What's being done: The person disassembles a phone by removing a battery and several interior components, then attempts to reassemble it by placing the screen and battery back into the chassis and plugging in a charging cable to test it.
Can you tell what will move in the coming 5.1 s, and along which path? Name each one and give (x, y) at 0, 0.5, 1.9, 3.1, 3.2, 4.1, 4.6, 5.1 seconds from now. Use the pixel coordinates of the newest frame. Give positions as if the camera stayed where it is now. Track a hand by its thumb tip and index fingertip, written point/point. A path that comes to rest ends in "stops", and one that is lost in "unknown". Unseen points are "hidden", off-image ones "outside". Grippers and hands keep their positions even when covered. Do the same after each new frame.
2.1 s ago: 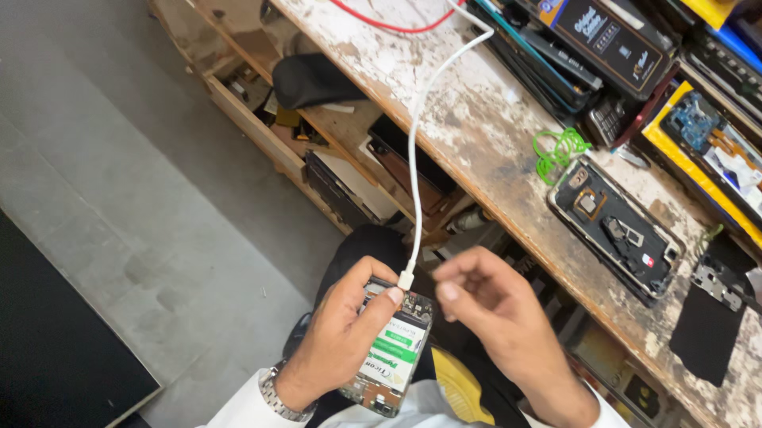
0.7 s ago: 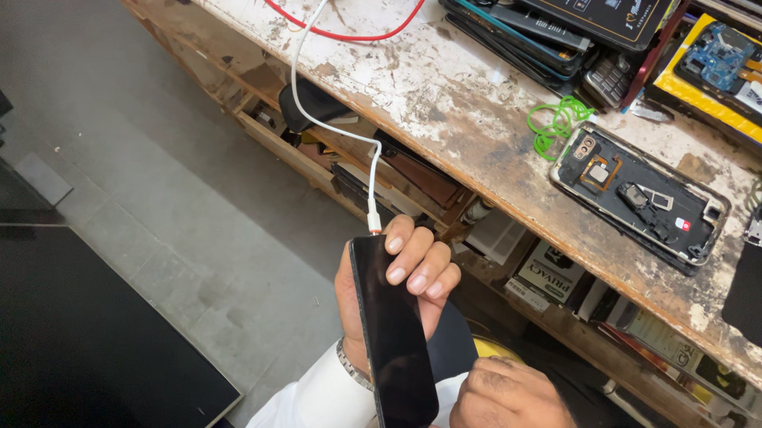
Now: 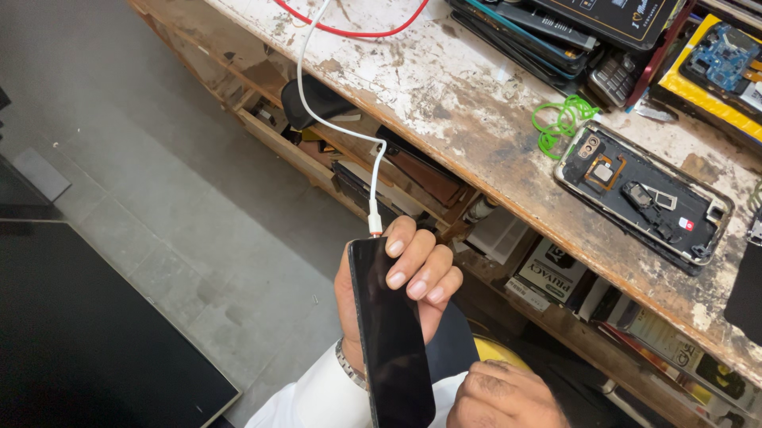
opened smartphone chassis: (391, 333) (391, 333) (391, 338) (392, 335) (406, 321) (417, 291) (425, 296) (446, 309)
white and green battery: hidden hidden hidden hidden hidden (416, 289) (429, 296) (447, 307)
white charging cable: (330, 126) (330, 125) (332, 127) (328, 130) (298, 131) (256, 73) stops
left hand: (367, 230)/(385, 254) (368, 231)/(386, 254) (375, 234)/(387, 260) (366, 238)/(387, 260) (365, 227)/(385, 240) (357, 255)/(368, 251) (383, 265)/(388, 247) (443, 291)/(448, 270)
right hand: (455, 395)/(488, 418) (453, 403)/(490, 421) (452, 400)/(486, 420) (464, 377)/(467, 397) (446, 407)/(457, 373) (443, 329)/(444, 309) (447, 331)/(443, 310) (453, 355)/(444, 325)

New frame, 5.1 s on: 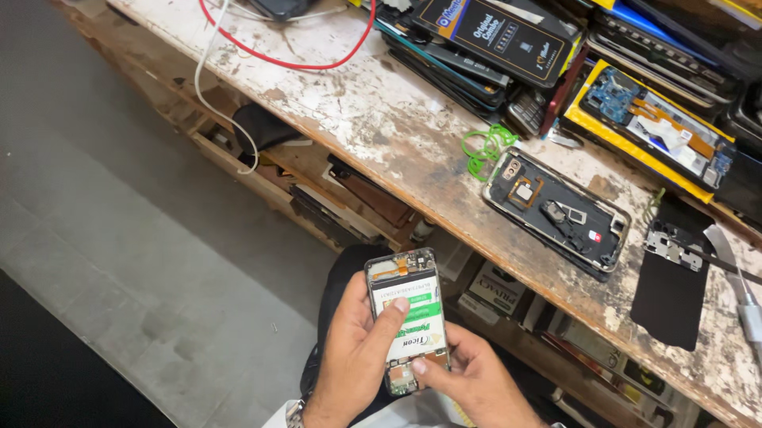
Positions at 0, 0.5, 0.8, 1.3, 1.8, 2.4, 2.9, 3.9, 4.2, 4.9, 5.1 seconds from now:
opened smartphone chassis: (407, 321) (459, 352) (478, 352) (492, 303) (535, 280) (518, 296) (518, 299) (521, 310) (523, 313) (525, 322) (531, 319)
white and green battery: (408, 319) (456, 358) (476, 364) (495, 319) (538, 293) (520, 311) (520, 313) (523, 325) (525, 329) (528, 336) (534, 333)
silver screwdriver: (750, 321) (750, 321) (750, 321) outside outside outside stops
flat metal pry tool: (724, 253) (724, 253) (724, 253) (724, 253) (724, 253) (724, 253) (724, 253) (724, 253) (718, 232) (755, 239) (751, 233)
thin black spudger: (722, 264) (722, 264) (722, 264) (722, 264) (725, 268) (707, 226) (693, 237) (674, 239) (692, 262) stops
left hand: (402, 302)/(407, 283) (377, 306)/(420, 322) (453, 326)/(504, 350) (452, 263)/(525, 279) (504, 234)/(569, 251) (483, 255)/(551, 265) (488, 258)/(548, 264) (492, 270)/(557, 277) (493, 273)/(562, 280) (498, 277)/(558, 287) (505, 275)/(561, 289)
right hand: (416, 366)/(408, 337) (517, 314)/(516, 283) (482, 293)/(479, 265) outside (756, 302)/(760, 292) (724, 267)/(746, 258) (725, 273)/(730, 265) (702, 260)/(712, 252) (725, 238)/(731, 234) (758, 231)/(748, 220) (734, 239)/(746, 230)

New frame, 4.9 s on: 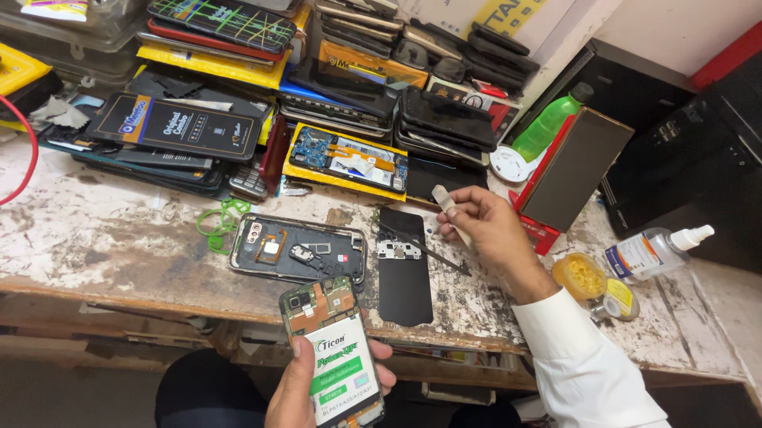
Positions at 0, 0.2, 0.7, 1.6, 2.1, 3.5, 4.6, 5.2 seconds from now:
opened smartphone chassis: (332, 358) (335, 353) (340, 350) (338, 349) (318, 348) (364, 346) (360, 350) (363, 359)
white and green battery: (338, 370) (341, 364) (346, 358) (344, 355) (326, 356) (377, 356) (373, 361) (370, 371)
flat metal pry tool: (452, 215) (448, 212) (466, 232) (479, 220) hidden (442, 347) (439, 376) (446, 386)
left hand: (290, 333)/(351, 311) (294, 329)/(353, 312) (301, 325)/(368, 316) (307, 318)/(377, 327) (258, 334)/(337, 300) (358, 341)/(383, 315) (356, 344)/(386, 325) (361, 360)/(381, 346)
right hand: (451, 209)/(445, 203) (443, 220)/(447, 211) (461, 222)/(442, 206) (452, 218)/(460, 217) (525, 257)/(522, 240) (422, 350)/(426, 337) (413, 348)/(412, 345) (418, 364)/(420, 364)

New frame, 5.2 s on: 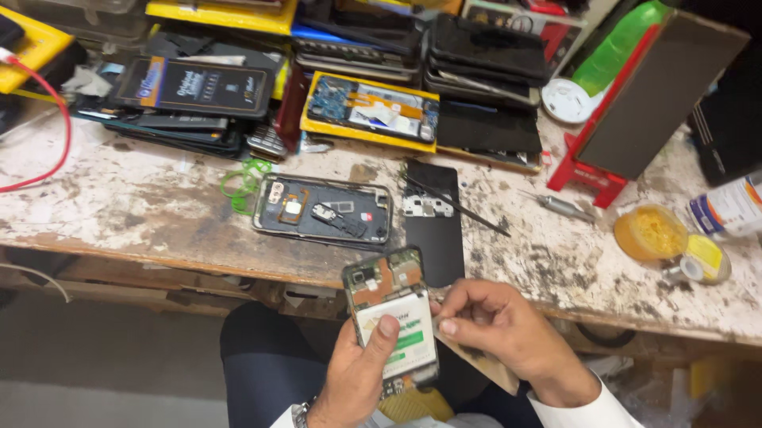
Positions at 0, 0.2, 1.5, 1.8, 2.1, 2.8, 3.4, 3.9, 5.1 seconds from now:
opened smartphone chassis: (391, 322) (406, 316) (391, 332) (358, 327) (413, 314) (414, 316) (413, 330) (422, 329) (377, 300)
white and green battery: (398, 334) (411, 336) (395, 346) (369, 341) (418, 335) (417, 337) (411, 353) (421, 358) (431, 403)
flat metal pry tool: (475, 354) (459, 340) (473, 369) (471, 318) (484, 300) (515, 260) stops
left hand: (386, 324)/(411, 308) (406, 328)/(424, 297) (364, 321)/(412, 315) (307, 325)/(390, 290) (368, 330)/(440, 277) (374, 340)/(431, 285) (368, 324)/(433, 296) (380, 320)/(445, 293) (314, 260)/(412, 256)
right hand: (449, 329)/(452, 329) (455, 325)/(464, 318) (435, 330)/(440, 339) (482, 312)/(471, 311) (507, 227)/(518, 227) (448, 327)/(458, 292) (453, 344)/(448, 317) (456, 340)/(458, 324) (488, 415)/(491, 411)

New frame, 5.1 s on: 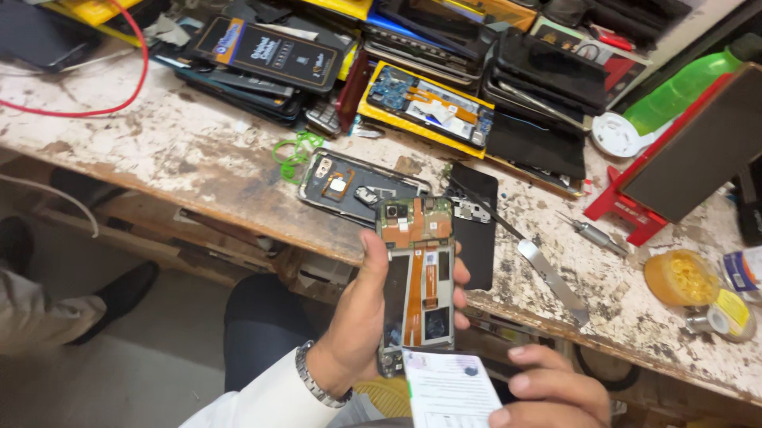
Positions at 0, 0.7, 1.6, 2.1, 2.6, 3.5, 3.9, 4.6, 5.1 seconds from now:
opened smartphone chassis: (417, 285) (393, 272) (363, 260) (324, 263) (311, 267) (336, 265) (349, 268) (305, 281) (303, 286)
white and green battery: (452, 392) (605, 312) (540, 282) (439, 226) (396, 216) (399, 212) (399, 212) (388, 208) (395, 213)
left hand: (366, 235)/(455, 251) (331, 218)/(435, 243) (291, 209)/(395, 213) (247, 221)/(356, 217) (230, 226)/(340, 214) (259, 221)/(361, 214) (274, 224)/(376, 223) (207, 262)/(316, 223) (219, 257)/(323, 230)
right hand: (506, 415)/(507, 413) (640, 336)/(645, 340) (578, 306)/(605, 324) (454, 258)/(458, 257) (400, 251)/(400, 241) (395, 341)/(400, 323) (383, 354)/(383, 333) (402, 255)/(393, 192) (418, 244)/(380, 199)

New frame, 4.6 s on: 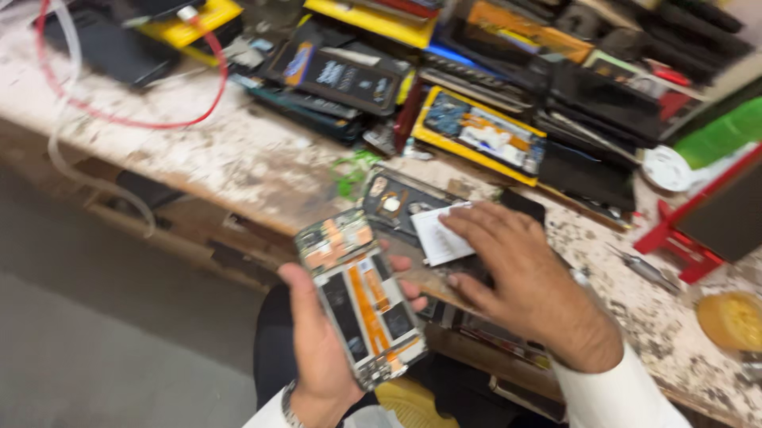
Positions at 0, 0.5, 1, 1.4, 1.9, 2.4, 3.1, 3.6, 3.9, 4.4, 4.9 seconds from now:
opened smartphone chassis: (361, 298) (359, 304) (359, 308) (359, 307) (357, 308) (357, 308) (357, 308) (361, 307) (363, 289) (393, 243) (363, 264)
white and green battery: (444, 233) (448, 237) (516, 188) (499, 200) (494, 201) (491, 200) (487, 199) (471, 216) (467, 219) (466, 223) (477, 222)
left hand: (274, 274)/(373, 242) (284, 270)/(380, 250) (287, 270)/(388, 256) (281, 274)/(383, 254) (279, 274)/(381, 254) (279, 274)/(382, 254) (279, 274)/(383, 255) (284, 274)/(387, 256) (299, 247)/(380, 231) (381, 217)/(394, 194) (376, 229)/(411, 247)
right hand: (453, 279)/(449, 217) (468, 269)/(434, 223) (522, 191)/(515, 170) (518, 211)/(498, 172) (511, 223)/(495, 173) (511, 225)/(495, 174) (514, 214)/(493, 176) (495, 222)/(483, 190) (486, 224)/(475, 194) (486, 232)/(486, 213) (514, 245)/(515, 224)

